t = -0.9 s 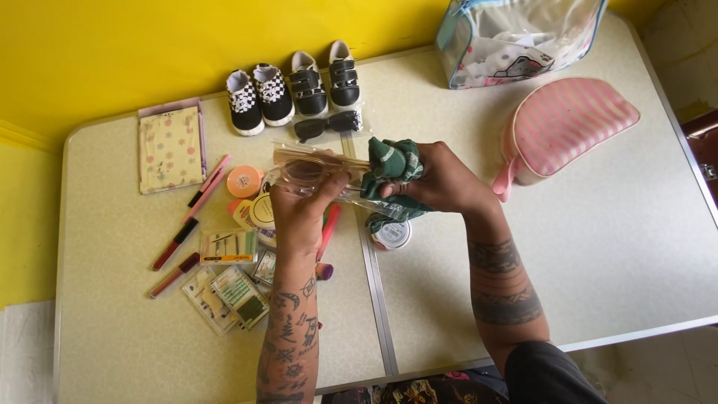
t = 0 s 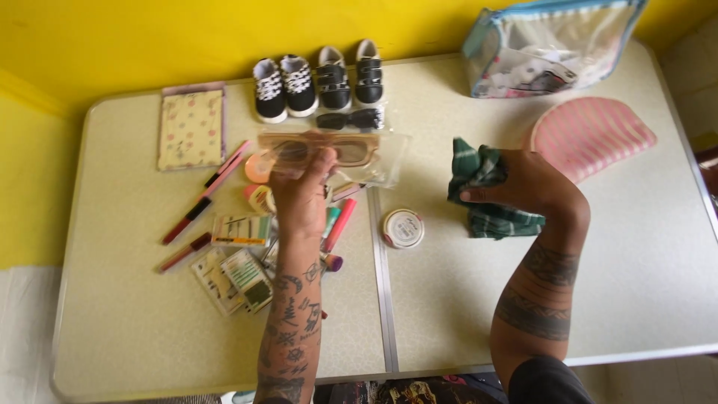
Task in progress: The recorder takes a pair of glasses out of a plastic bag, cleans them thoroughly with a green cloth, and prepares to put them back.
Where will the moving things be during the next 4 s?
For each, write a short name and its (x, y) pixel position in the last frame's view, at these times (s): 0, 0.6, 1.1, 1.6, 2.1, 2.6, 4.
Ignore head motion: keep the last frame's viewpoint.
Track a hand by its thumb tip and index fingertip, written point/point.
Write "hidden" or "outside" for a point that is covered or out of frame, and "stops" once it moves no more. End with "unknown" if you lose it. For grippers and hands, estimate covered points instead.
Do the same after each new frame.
tan glasses in a clear plastic bag: (329, 155) (351, 145) (405, 168) (384, 183) (385, 174) (387, 177) (390, 178)
green plaid cloth: (488, 193) (511, 206) stops
left hand: (325, 154)/(315, 142) (338, 155)/(329, 133) (373, 166)/(363, 135) (379, 172)/(379, 168) (363, 167)/(366, 161) (368, 169)/(352, 139) (382, 175)/(376, 148)
right hand: (466, 199)/(483, 176) (411, 155)/(416, 152) (408, 163)/(410, 156) (405, 174)/(410, 163) (408, 161)/(413, 155) (409, 157)/(413, 155) (404, 169)/(408, 162)

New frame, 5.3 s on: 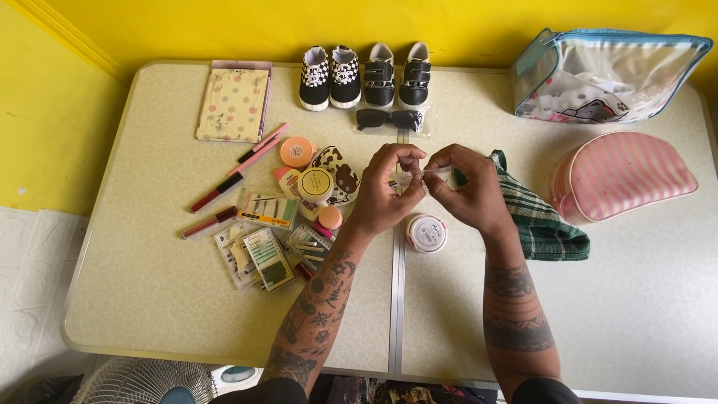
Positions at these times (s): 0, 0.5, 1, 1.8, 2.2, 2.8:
left hand: (421, 180)/(423, 157) (421, 179)/(423, 160) (419, 173)/(417, 157) (418, 175)/(418, 157) (419, 175)/(417, 154) (407, 170)/(405, 150)
right hand: (428, 180)/(433, 171) (431, 179)/(436, 168) (451, 169)/(454, 158) (442, 182)/(445, 165) (444, 176)/(446, 166) (433, 178)/(445, 158)

